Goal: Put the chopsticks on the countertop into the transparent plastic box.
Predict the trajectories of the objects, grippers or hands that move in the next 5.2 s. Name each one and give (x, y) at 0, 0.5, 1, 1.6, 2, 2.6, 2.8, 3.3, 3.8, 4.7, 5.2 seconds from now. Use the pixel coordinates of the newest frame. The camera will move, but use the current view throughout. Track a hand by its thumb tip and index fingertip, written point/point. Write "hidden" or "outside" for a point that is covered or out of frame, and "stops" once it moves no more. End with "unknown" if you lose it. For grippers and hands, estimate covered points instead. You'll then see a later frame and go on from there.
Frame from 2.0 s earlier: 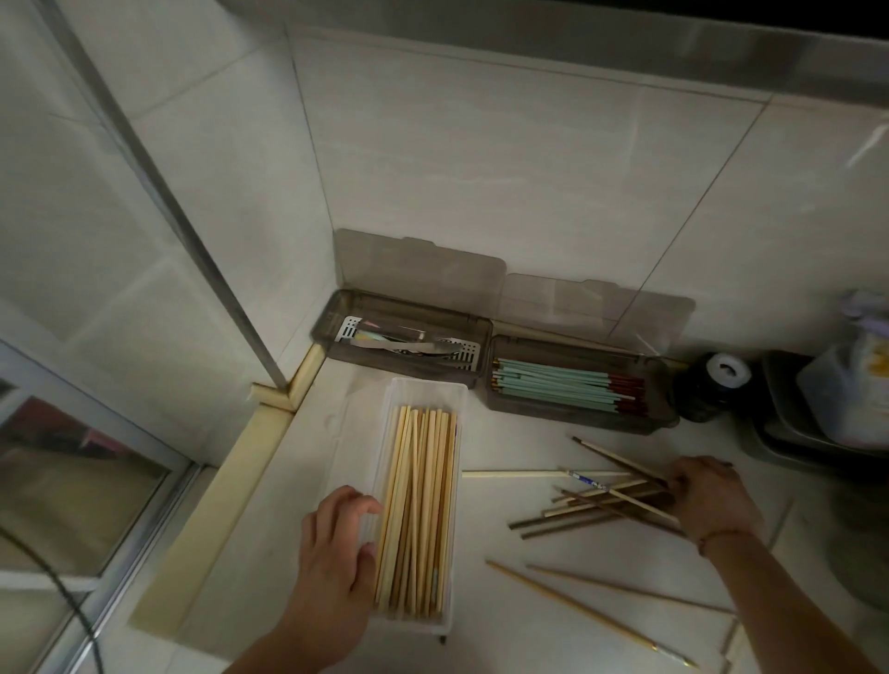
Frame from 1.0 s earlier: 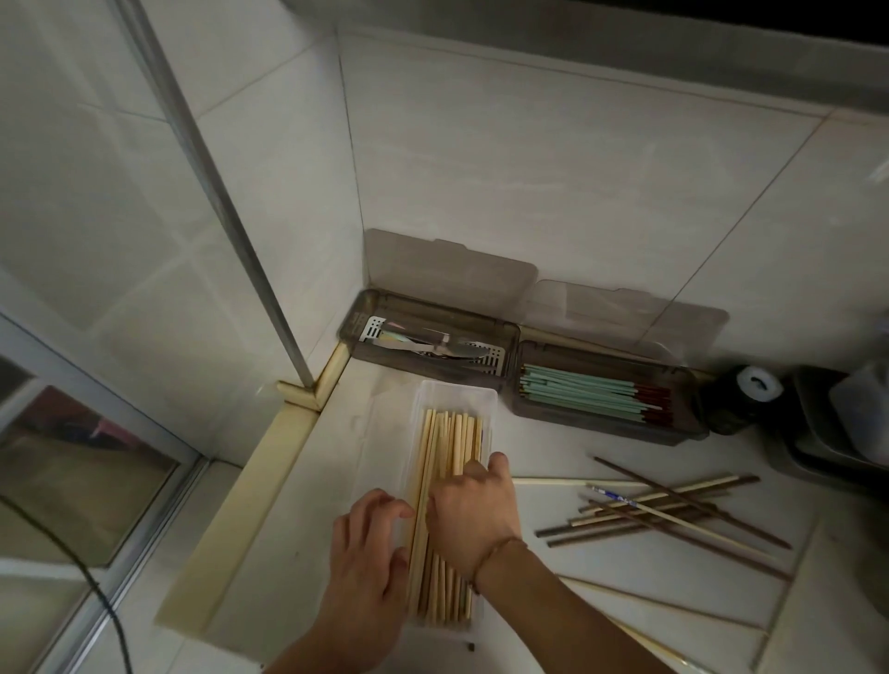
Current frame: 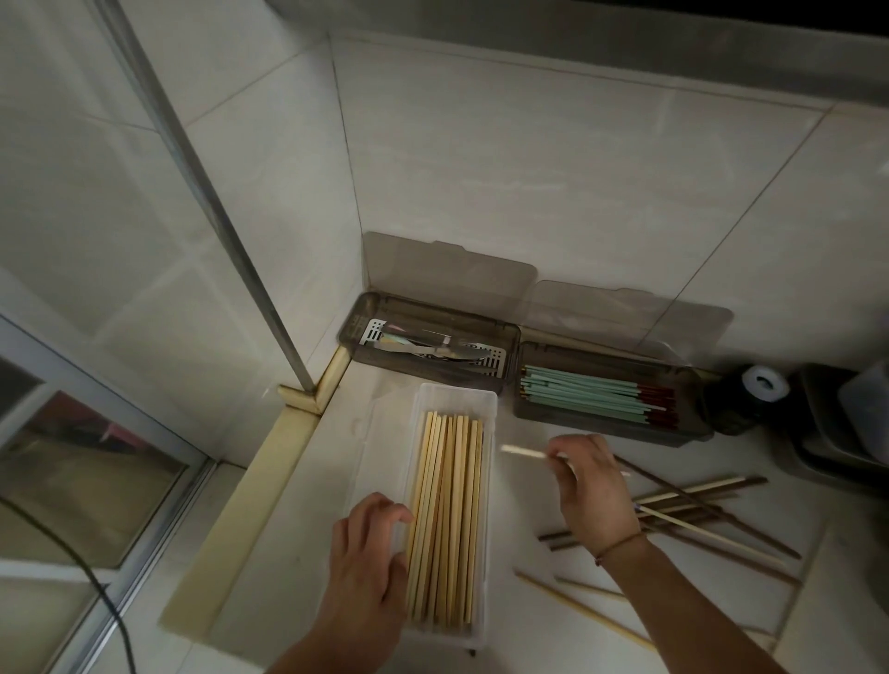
pale bamboo chopstick: (569, 460) (446, 502) (439, 513) hidden hidden hidden hidden hidden hidden hidden hidden
dark brown chopstick: (700, 504) (700, 504) (700, 504) (701, 513) (701, 442) (447, 515) (447, 518) (453, 502) (464, 508) (522, 540) (522, 540)
dark brown chopstick: (710, 549) (710, 549) (710, 549) (710, 549) (710, 549) (710, 549) (710, 549) (710, 549) (710, 549) (635, 572) (644, 595)
right hand: (557, 457)/(548, 456) (452, 452)/(438, 435) (438, 496)/(424, 478) (710, 530)/(707, 516) (687, 466)/(691, 450) (442, 514)/(448, 509) (440, 519)/(451, 515) (446, 518)/(450, 502) (451, 505)/(443, 493) (700, 545)/(696, 536) (700, 562)/(693, 557)

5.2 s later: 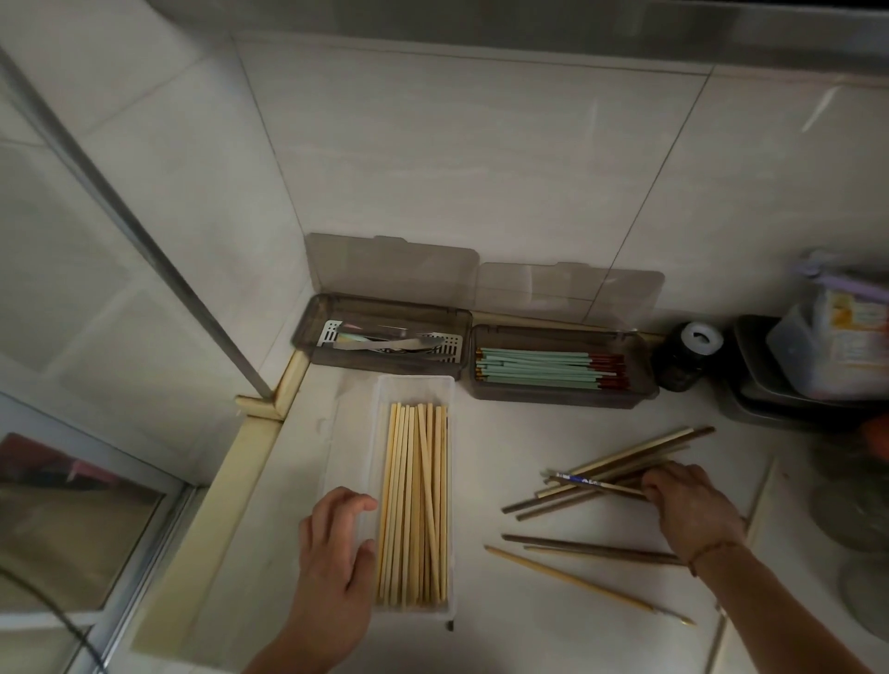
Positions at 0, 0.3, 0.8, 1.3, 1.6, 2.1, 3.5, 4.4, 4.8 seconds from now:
bamboo chopstick with blue pattern: (633, 492) (626, 428) (420, 482) (444, 503) stops
pair of pale chopsticks: (745, 549) (745, 549) (745, 549) (745, 549) (745, 549) (747, 563) (556, 492) (420, 502) (420, 502)
left hand: (370, 546)/(381, 508) (417, 587)/(445, 548) (398, 561)/(420, 536) (418, 558)/(421, 559) (540, 574)/(544, 577) (617, 575)/(620, 554) (419, 522)/(437, 480) (426, 540)/(423, 514) (422, 538)/(418, 514)
right hand: (659, 512)/(651, 508) (635, 449)/(630, 432) (422, 489)/(429, 495) (493, 491)/(482, 475) (715, 616)/(758, 651) (701, 617)/(717, 651) (559, 523)/(549, 517) (598, 453)/(588, 448) (631, 476)/(621, 467)

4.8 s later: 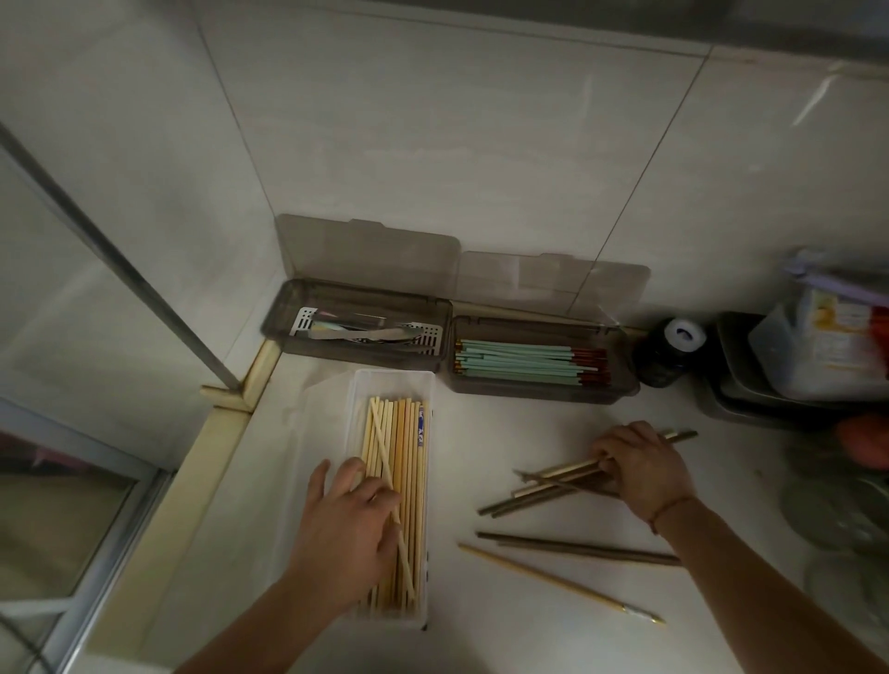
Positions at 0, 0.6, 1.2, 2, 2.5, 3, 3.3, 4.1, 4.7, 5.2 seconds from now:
pale chopstick with dark tip: (604, 460) (455, 473) hidden hidden hidden hidden hidden hidden hidden hidden
tan wooden chopstick: (589, 474) hidden hidden (598, 490) (399, 514) (416, 557) (418, 553) hidden hidden hidden
yellow chopstick with silver band: (561, 582) (561, 582) (561, 582) (561, 582) (561, 582) (561, 582) (557, 585) (470, 518) (390, 514) hidden
left hand: (393, 538)/(390, 512) (382, 541)/(389, 519) (391, 552)/(392, 521) (372, 575)/(402, 529) (360, 528)/(384, 519) (414, 526)/(398, 522) (425, 520)/(399, 540) (406, 510)/(406, 507) (344, 539)/(372, 531) (335, 549)/(364, 542)
right hand: (608, 473)/(598, 464) (460, 448)/(442, 441) (445, 476)/(435, 463) (578, 514)/(556, 497) (403, 413)/(391, 408) (466, 443)/(458, 428) (541, 590)/(545, 582) (477, 469)/(464, 463) (375, 485)/(378, 460) (562, 560)/(567, 547)

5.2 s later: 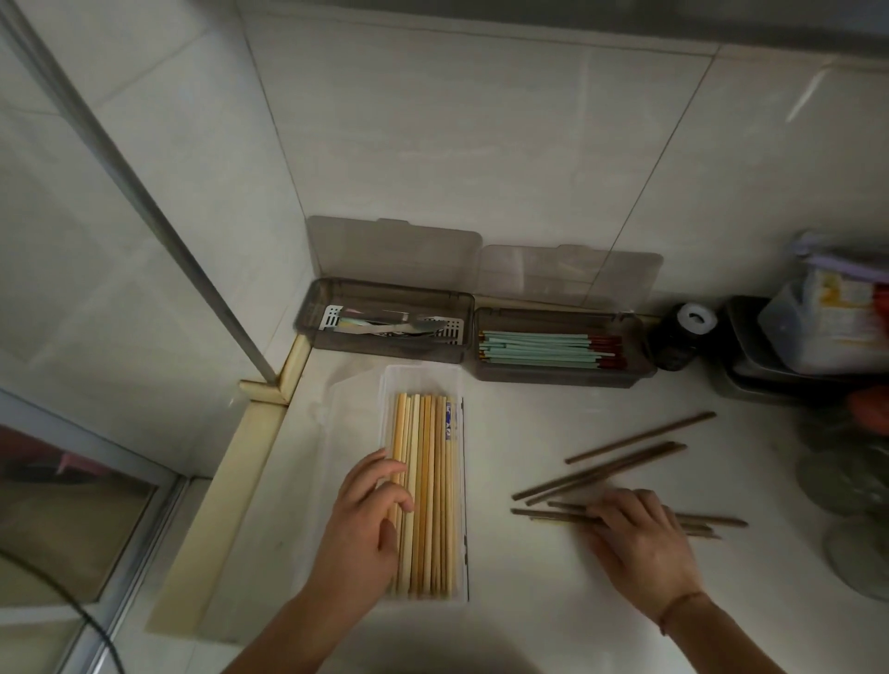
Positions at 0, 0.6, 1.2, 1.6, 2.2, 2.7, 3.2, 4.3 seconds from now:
dark brown chopstick: (465, 497) (465, 497) (465, 497) (465, 497) (465, 497) (467, 495) (448, 480) (411, 481)
thin tan chopstick: (625, 527) (620, 561) (613, 568) (428, 487) (400, 497) hidden hidden hidden
left hand: (380, 525)/(411, 514) (364, 533)/(386, 502) (365, 531)/(390, 500) (359, 536)/(383, 495) (360, 532)/(380, 507) (360, 536)/(383, 508) (369, 527)/(386, 489) (382, 531)/(408, 504)
right hand: (593, 530)/(596, 520) (577, 538)/(574, 537) (609, 559)/(608, 556) (439, 443)/(428, 434) (416, 450)/(412, 439) (460, 513)/(471, 521) (439, 501)/(428, 481) (544, 526)/(537, 518)

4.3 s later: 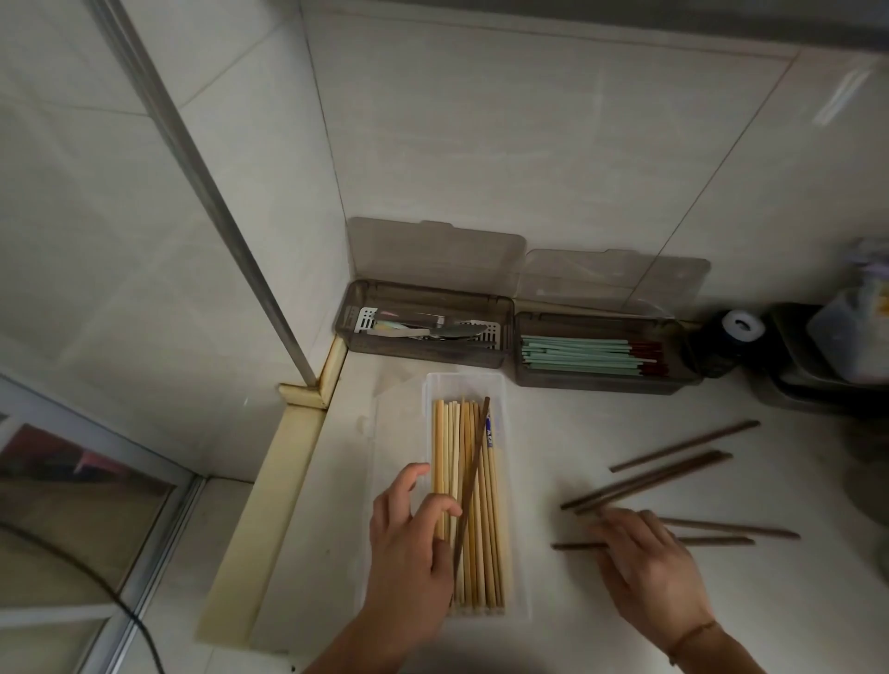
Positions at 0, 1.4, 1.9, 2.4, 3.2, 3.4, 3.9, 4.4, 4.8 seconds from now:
dark brown chopstick: (653, 543) (469, 491) hidden hidden hidden hidden hidden hidden hidden
dark brown chopstick: (700, 525) (700, 525) (689, 521) (469, 477) hidden hidden hidden hidden hidden
dark brown chopstick: (642, 479) (642, 479) (642, 479) (642, 479) (642, 479) (658, 506) (552, 433) (470, 494) hidden
left hand: (436, 541)/(466, 515) (452, 545)/(461, 520) (451, 549)/(463, 521) (449, 519)/(454, 502) (450, 547)/(460, 518) (451, 547)/(461, 520) (445, 513)/(456, 501) (452, 539)/(455, 505) (457, 530)/(459, 511)
right hand: (602, 538)/(590, 529) (552, 434)/(541, 426) (683, 512)/(676, 519) (470, 445)/(458, 433) (664, 525)/(643, 494) (670, 535)/(653, 512) (551, 427)/(554, 397) (461, 477)/(455, 465) (663, 517)/(647, 491)

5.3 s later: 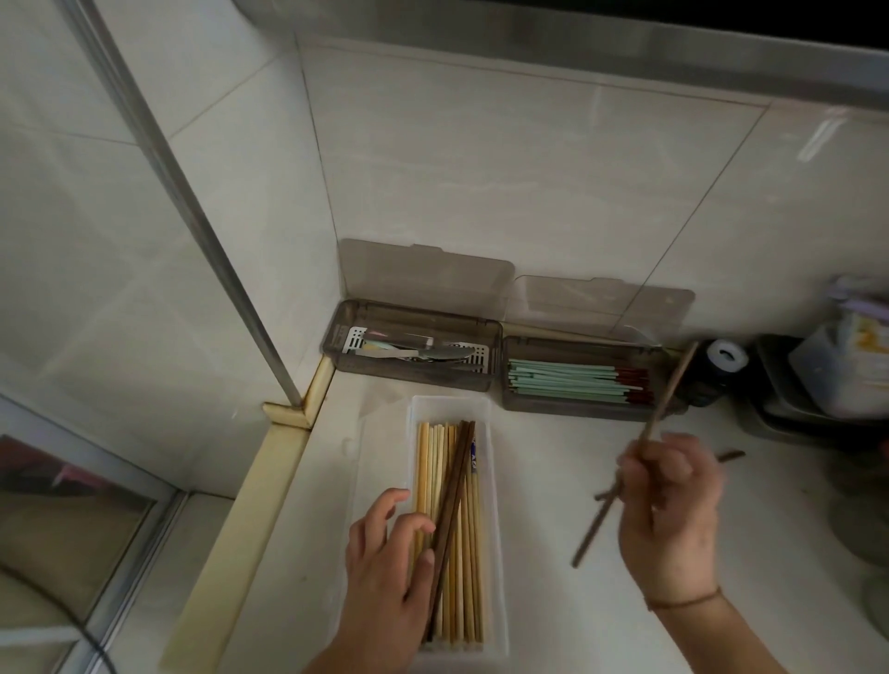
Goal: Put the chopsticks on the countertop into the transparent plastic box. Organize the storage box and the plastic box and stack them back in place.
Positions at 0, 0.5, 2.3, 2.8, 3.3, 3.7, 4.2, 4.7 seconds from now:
transparent plastic box: (453, 525) (453, 525) (453, 525) (453, 525) (374, 530) (388, 529) (380, 524) (377, 502)
dark brown chopstick: (635, 456) (449, 509) hidden hidden hidden hidden hidden hidden
dark brown chopstick: (670, 475) (670, 475) (447, 517) hidden hidden hidden hidden hidden
left hand: (430, 550)/(436, 537) (437, 568)/(439, 541) (424, 545)/(430, 524) unknown
right hand: (634, 456)/(632, 448) (431, 513)/(441, 488) (453, 486)/(447, 467) unknown

